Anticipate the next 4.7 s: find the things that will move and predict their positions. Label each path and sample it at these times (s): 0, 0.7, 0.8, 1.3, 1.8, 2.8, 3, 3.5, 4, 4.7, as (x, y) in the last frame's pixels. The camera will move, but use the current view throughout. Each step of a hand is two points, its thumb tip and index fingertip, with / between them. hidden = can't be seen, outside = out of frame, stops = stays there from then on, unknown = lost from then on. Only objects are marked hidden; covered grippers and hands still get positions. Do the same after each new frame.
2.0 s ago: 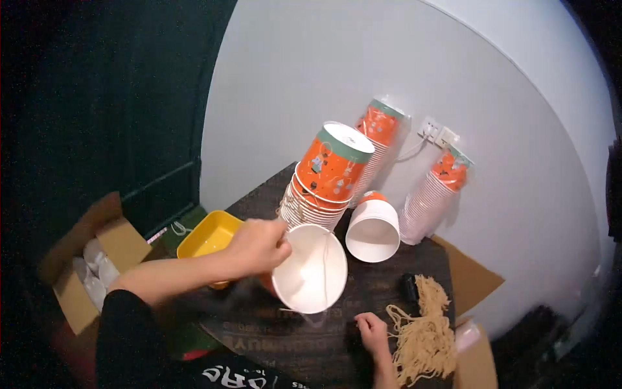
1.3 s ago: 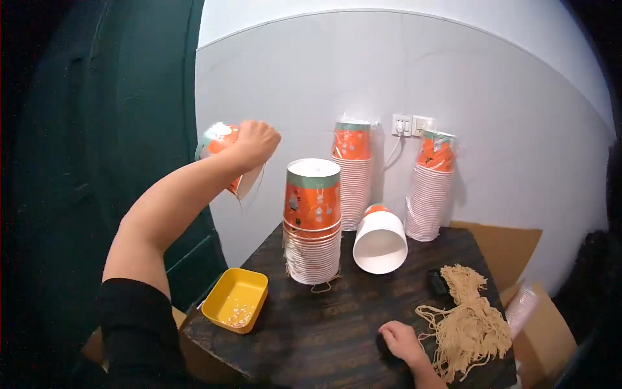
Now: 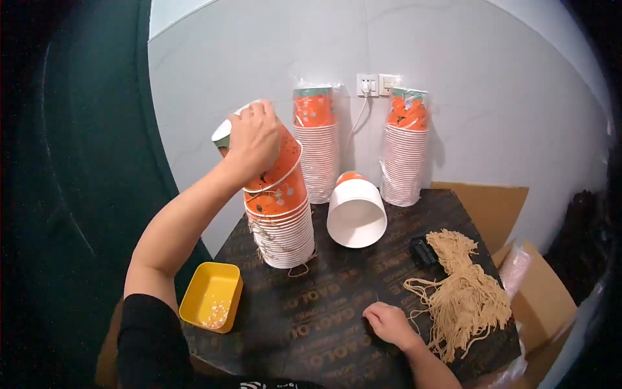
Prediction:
orange paper bucket with twine handle: (259, 148) (268, 176) stops
orange paper bucket: (357, 222) (357, 222) (357, 222) (357, 222) (357, 222) (356, 230) (360, 232) (329, 255) (296, 264) (310, 278)
left hand: (271, 128)/(263, 112) (291, 165)/(295, 148) (283, 169)/(286, 153) (316, 218)/(316, 208) (334, 229)/(324, 230) (331, 248)/(326, 245) (333, 261)/(329, 245) (315, 283)/(286, 242) (318, 300)/(267, 256) (332, 317)/(290, 275)
right hand: (367, 315)/(366, 314) (371, 315)/(369, 314) (370, 315)/(369, 314) (368, 302)/(367, 301) (382, 240)/(389, 238) (377, 248)/(372, 253) (376, 255)/(370, 264) (353, 282)/(343, 294) (343, 292)/(341, 308) (339, 302)/(338, 294)

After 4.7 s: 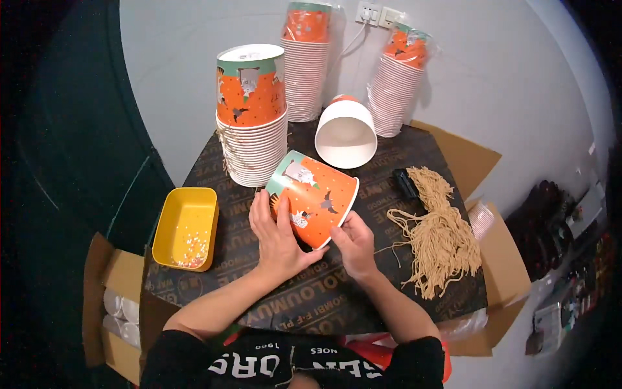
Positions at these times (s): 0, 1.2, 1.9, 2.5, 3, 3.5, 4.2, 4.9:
orange paper bucket: (311, 198) (313, 194) (289, 213) (306, 206) (310, 204) (304, 202) (311, 201) (278, 211)
left hand: (320, 244)/(283, 196) (317, 243)/(285, 197) (290, 223)/(281, 184) (310, 249)/(311, 219) (306, 243)/(309, 230) (307, 242)/(305, 235) (303, 242)/(301, 236) (173, 217)/(170, 221)
right hand: (332, 227)/(330, 219) (331, 229)/(332, 219) (327, 242)/(322, 237) (347, 221)/(337, 213) (332, 232)/(329, 221) (317, 244)/(318, 235) (312, 246)/(317, 240) (317, 250)/(313, 239)

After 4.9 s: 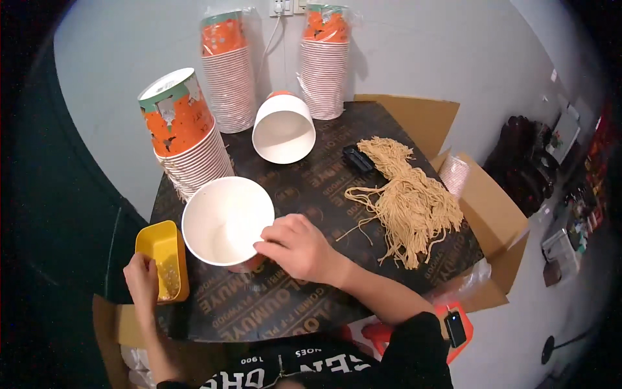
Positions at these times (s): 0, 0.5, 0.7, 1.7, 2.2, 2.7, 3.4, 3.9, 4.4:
piece of tan twine: (356, 228) (356, 228) (342, 236) (337, 261) (335, 265) (333, 266) (328, 270) (328, 264) (334, 248)
left hand: (146, 259)/(145, 263) (135, 257)/(132, 242) (139, 261)/(139, 254) (201, 267)/(206, 256) (203, 259)/(205, 254) (205, 255)/(206, 250) (247, 252)/(260, 240) (245, 246)/(243, 247) (260, 244)/(260, 244)
right hand: (272, 252)/(263, 243) (346, 223)/(345, 219) (347, 231)/(348, 229) (289, 280)/(289, 261) (279, 259)/(281, 242) (276, 256)/(277, 239) (267, 247)/(269, 235) (272, 258)/(272, 249) (285, 244)/(280, 242)

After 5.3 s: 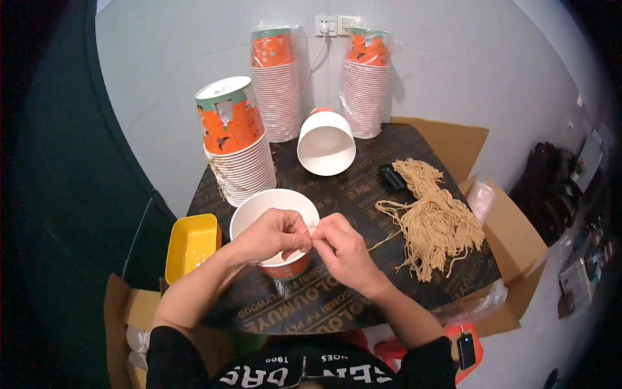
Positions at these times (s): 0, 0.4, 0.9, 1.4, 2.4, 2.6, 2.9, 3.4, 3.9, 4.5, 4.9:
piece of tan twine: (370, 248) (370, 248) (368, 249) (370, 250) (358, 261) (358, 260) (355, 261) (311, 245) (312, 233) (305, 241) (309, 244)
left hand: (309, 243)/(304, 242) (305, 247)/(300, 244) (305, 242)/(301, 238) (307, 242)/(301, 235) (297, 233)/(294, 234) (297, 233)/(295, 234) (297, 233)/(295, 234) (293, 230)/(290, 232) unknown
right hand: (317, 242)/(318, 237) (317, 246)/(316, 242) (318, 240)/(314, 233) (313, 243)/(311, 240) (314, 261)/(313, 255) (314, 260)/(314, 255) (308, 260)/(310, 256) (316, 260)/(316, 258) (318, 249)/(319, 243) (316, 249)/(316, 246) (315, 240)/(317, 240)

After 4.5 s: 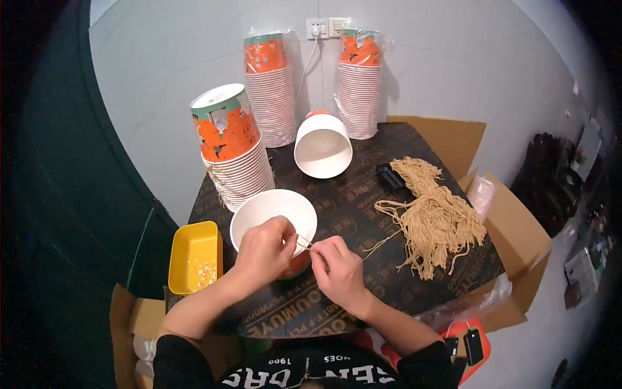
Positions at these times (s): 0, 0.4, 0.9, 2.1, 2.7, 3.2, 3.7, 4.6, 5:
orange paper bucket: (275, 231) (275, 231) (275, 231) (275, 231) (275, 231) (275, 231) (275, 231) (280, 236) (276, 218)
piece of tan twine: (305, 244) (309, 247) (308, 245) (307, 241) (311, 239) (335, 250) (316, 243) (332, 207) (323, 219)
left hand: (294, 237)/(288, 235) (298, 252)/(298, 248) (301, 246)/(300, 243) (298, 238)/(298, 229) (304, 242)/(301, 239) (300, 246)/(298, 241) (304, 243)/(301, 239) (261, 272)/(266, 267) (303, 240)/(299, 229)
right hand: (316, 252)/(316, 249) (315, 243)/(317, 243) (313, 243)/(315, 241) (313, 242)/(310, 244) (315, 242)/(312, 244) (355, 249)/(351, 242) (324, 251)/(321, 233) (349, 212)/(342, 203) (347, 234)/(335, 237)

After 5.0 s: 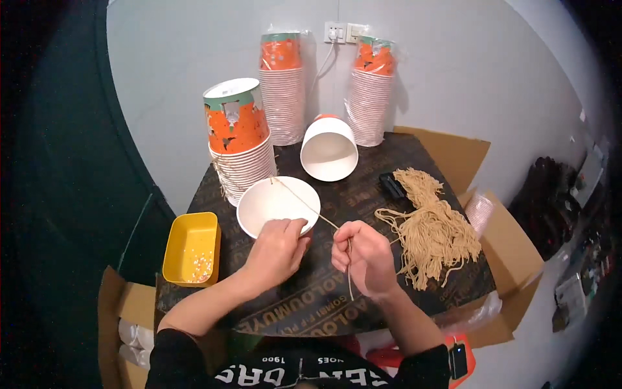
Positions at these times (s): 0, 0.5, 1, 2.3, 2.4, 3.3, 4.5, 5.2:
orange paper bucket: (279, 215) (281, 216) (281, 216) (278, 229) (278, 228) (276, 228) (285, 231) (285, 231)
piece of tan twine: (327, 220) (329, 223) (323, 213) (319, 219) (318, 218) (312, 217) (313, 225) (307, 234)
left hand: (303, 239)/(301, 228) (332, 278)/(331, 280) (310, 280)/(305, 279) (276, 260)/(273, 254) (273, 259)/(270, 253) (292, 250)/(299, 244) (309, 250)/(306, 251) (308, 248)/(305, 250)
right hand: (348, 237)/(336, 238) (363, 229)/(351, 239) (316, 272)/(311, 263) (314, 269)/(316, 268) (313, 268)/(315, 268) (306, 258)/(309, 256) (329, 242)/(325, 230) (320, 246)/(320, 239)

